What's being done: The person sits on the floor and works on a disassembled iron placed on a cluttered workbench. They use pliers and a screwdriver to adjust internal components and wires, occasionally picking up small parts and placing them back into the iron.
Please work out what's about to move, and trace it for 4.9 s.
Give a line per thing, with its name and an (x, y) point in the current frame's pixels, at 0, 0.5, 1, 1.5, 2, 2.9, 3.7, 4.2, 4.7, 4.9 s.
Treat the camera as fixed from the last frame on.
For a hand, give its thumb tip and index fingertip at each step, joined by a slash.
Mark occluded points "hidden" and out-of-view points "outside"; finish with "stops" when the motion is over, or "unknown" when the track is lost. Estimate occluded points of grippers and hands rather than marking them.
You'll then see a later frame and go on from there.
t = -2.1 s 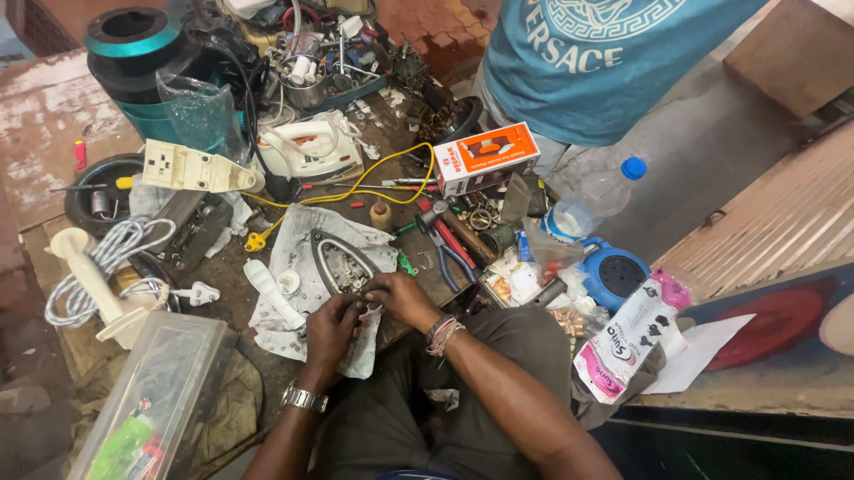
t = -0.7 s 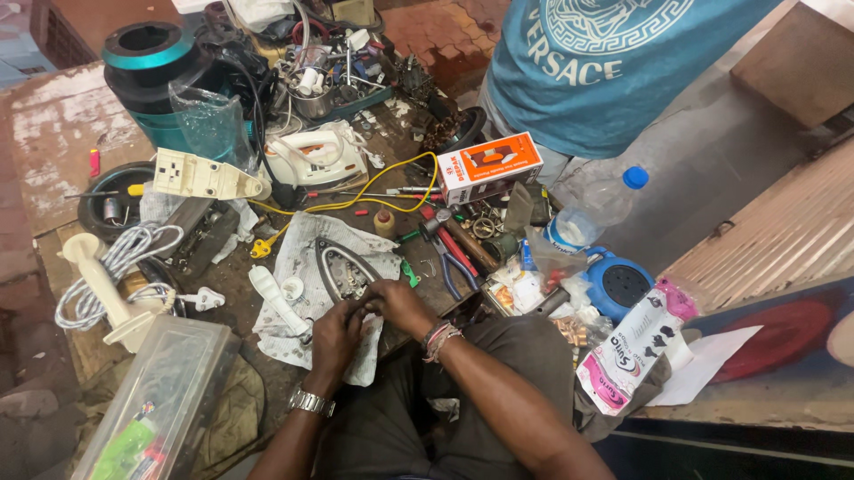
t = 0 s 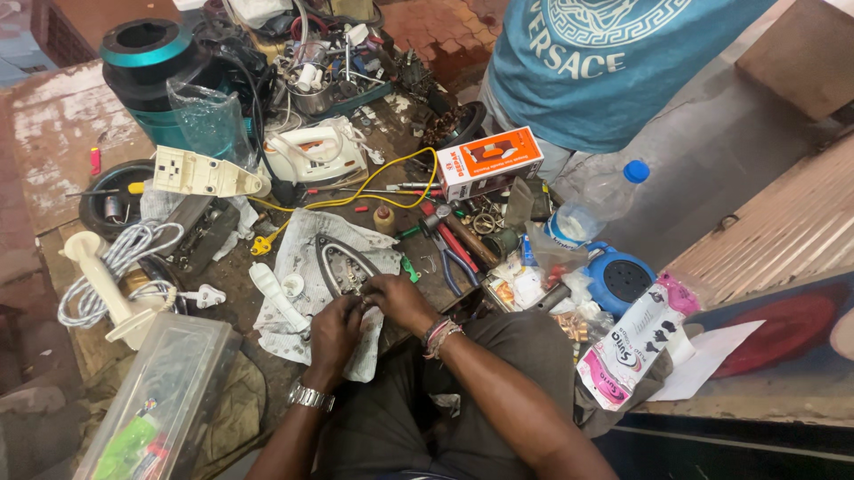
left hand: (361, 305)/(359, 297) (364, 297)/(360, 295) (439, 335)/(431, 290) (447, 347)/(432, 291) (406, 329)/(404, 285) (348, 322)/(344, 302) (368, 314)/(365, 301) stops
right hand: (367, 298)/(363, 289) (369, 298)/(363, 289) (413, 287)/(363, 302) (439, 252)/(402, 270) (413, 258)/(386, 260) (399, 269)/(393, 260) (378, 305)/(376, 291) stops

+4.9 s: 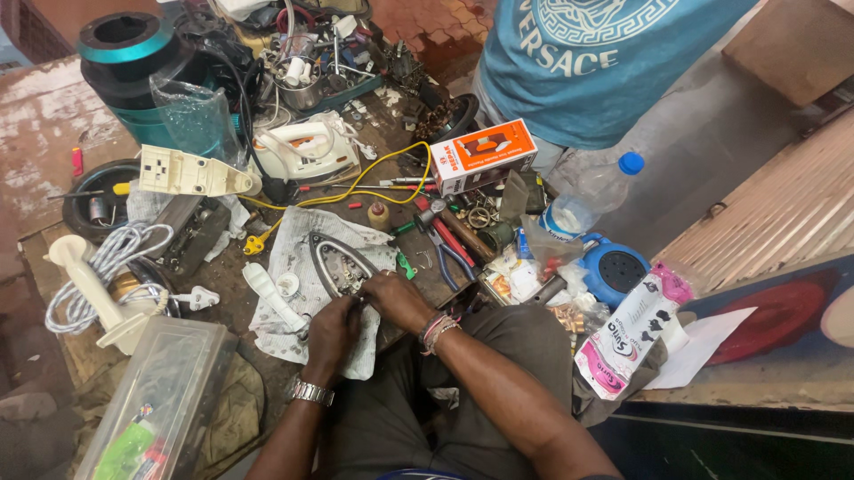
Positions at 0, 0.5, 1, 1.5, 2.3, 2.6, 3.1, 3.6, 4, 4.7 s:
left hand: (357, 311)/(357, 302) (358, 310)/(356, 305) (356, 311)/(353, 304) (357, 304)/(351, 293) (375, 361)/(338, 315) (374, 362)/(344, 309) (374, 358)/(343, 303) (381, 359)/(347, 304) (377, 362)/(342, 307) (382, 365)/(344, 313)
right hand: (369, 301)/(367, 294) (368, 300)/(368, 294) (366, 300)/(361, 291) (371, 296)/(363, 278) (398, 268)/(402, 232) (416, 282)/(422, 250) (416, 421)/(413, 393) (459, 417)/(456, 404) (500, 393)/(499, 382) (444, 375)/(445, 364)

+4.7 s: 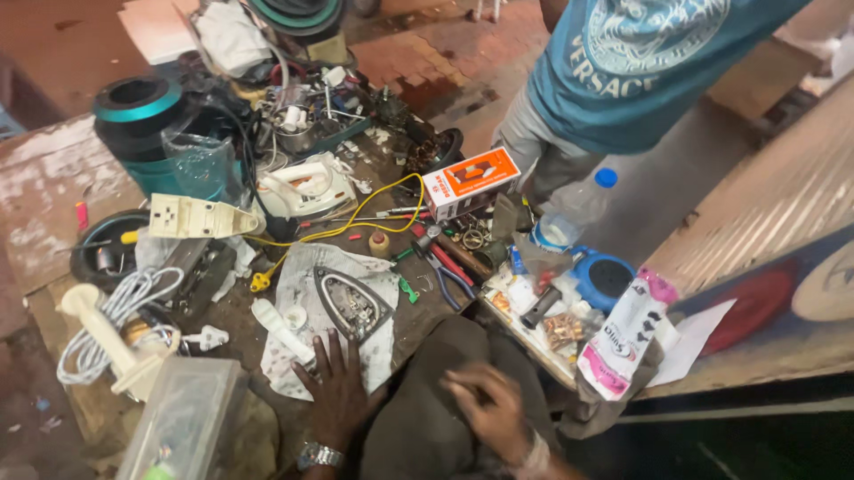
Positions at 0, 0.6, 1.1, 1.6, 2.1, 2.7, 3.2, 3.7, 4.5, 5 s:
left hand: (390, 387)/(352, 335) (388, 391)/(353, 342) (387, 393)/(353, 340) (391, 390)/(354, 337) (385, 390)/(348, 337) (361, 405)/(330, 347) (389, 395)/(355, 340) (393, 397)/(358, 340) (392, 393)/(361, 343) (395, 390)/(362, 341)
right hand: (454, 391)/(455, 380) (371, 309)/(370, 301) (380, 300)/(380, 293) (396, 277)/(401, 260) (526, 165)/(507, 144) (539, 96)/(536, 72) (496, 116)/(505, 91) (385, 277)/(390, 248) (379, 309)/(381, 300) (380, 308)/(381, 300)

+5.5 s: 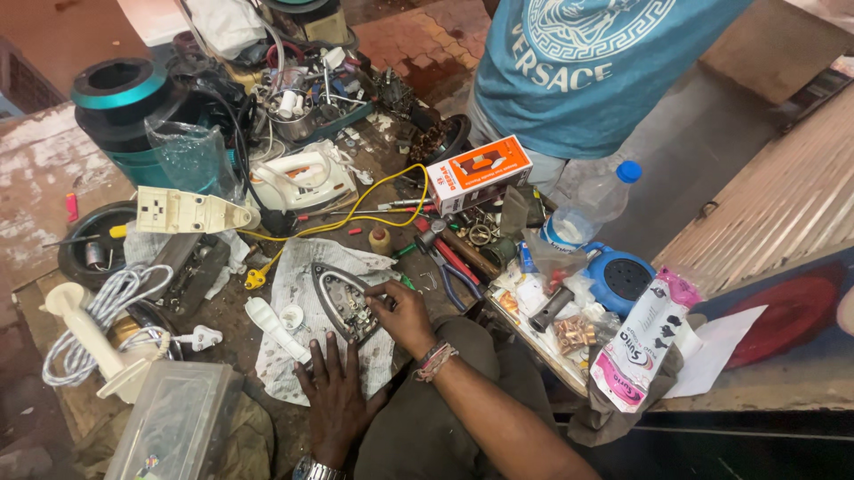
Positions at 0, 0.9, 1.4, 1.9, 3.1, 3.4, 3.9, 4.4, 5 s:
right hand: (367, 300)/(368, 291) (369, 297)/(370, 289) (369, 297)/(370, 289) (368, 299)/(369, 290) (366, 301)/(367, 293) (359, 313)/(360, 306) (349, 319)/(353, 299) (361, 293)/(361, 286) (340, 308)/(336, 298)

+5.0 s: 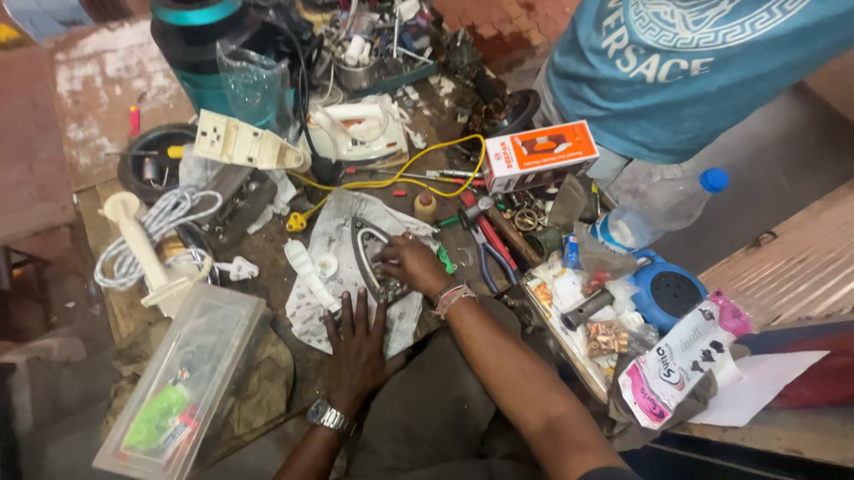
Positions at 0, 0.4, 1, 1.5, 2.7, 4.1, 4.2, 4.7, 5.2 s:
left hand: (407, 358)/(379, 302) (407, 360)/(381, 299) (409, 359)/(382, 302) (409, 357)/(382, 300) (394, 340)/(364, 301) (376, 290)/(360, 271) (374, 289)/(362, 270) (365, 295)/(360, 273) (368, 295)/(363, 274)
right hand: (381, 275)/(377, 264) (387, 278)/(388, 263) (392, 275)/(392, 265) (393, 274)/(390, 264) (395, 241)/(425, 199) (411, 257)/(411, 250) (404, 256)/(403, 250) (406, 244)/(406, 238) (408, 246)/(407, 238)

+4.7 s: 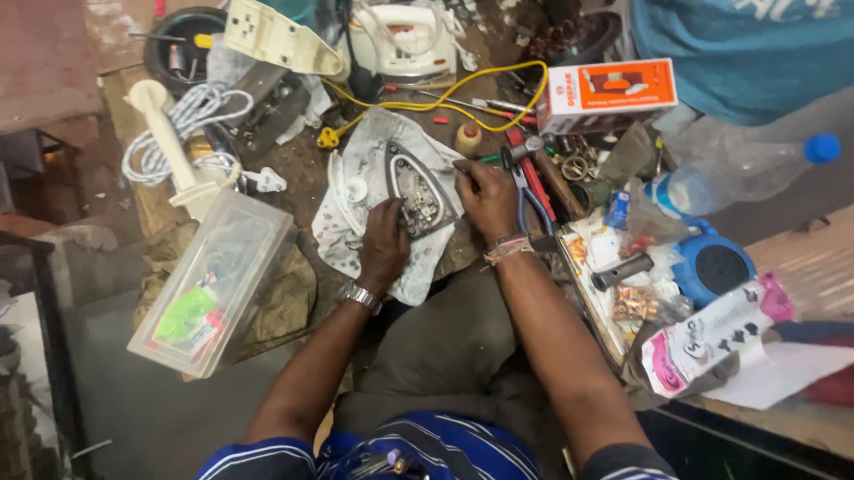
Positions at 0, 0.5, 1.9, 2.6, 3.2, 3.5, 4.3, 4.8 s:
left hand: (401, 228)/(398, 204) (404, 228)/(401, 205) (418, 244)/(405, 201) (419, 246)/(399, 198) (417, 237)/(401, 196) (419, 236)/(403, 199) (431, 238)/(410, 197) (430, 238)/(410, 196)
right hand: (451, 179)/(452, 173) (452, 181)/(453, 173) (452, 178)/(456, 149) (457, 178)/(459, 156) (458, 178)/(458, 156) (458, 179)/(457, 160) (462, 181)/(473, 155) (462, 178)/(475, 153)

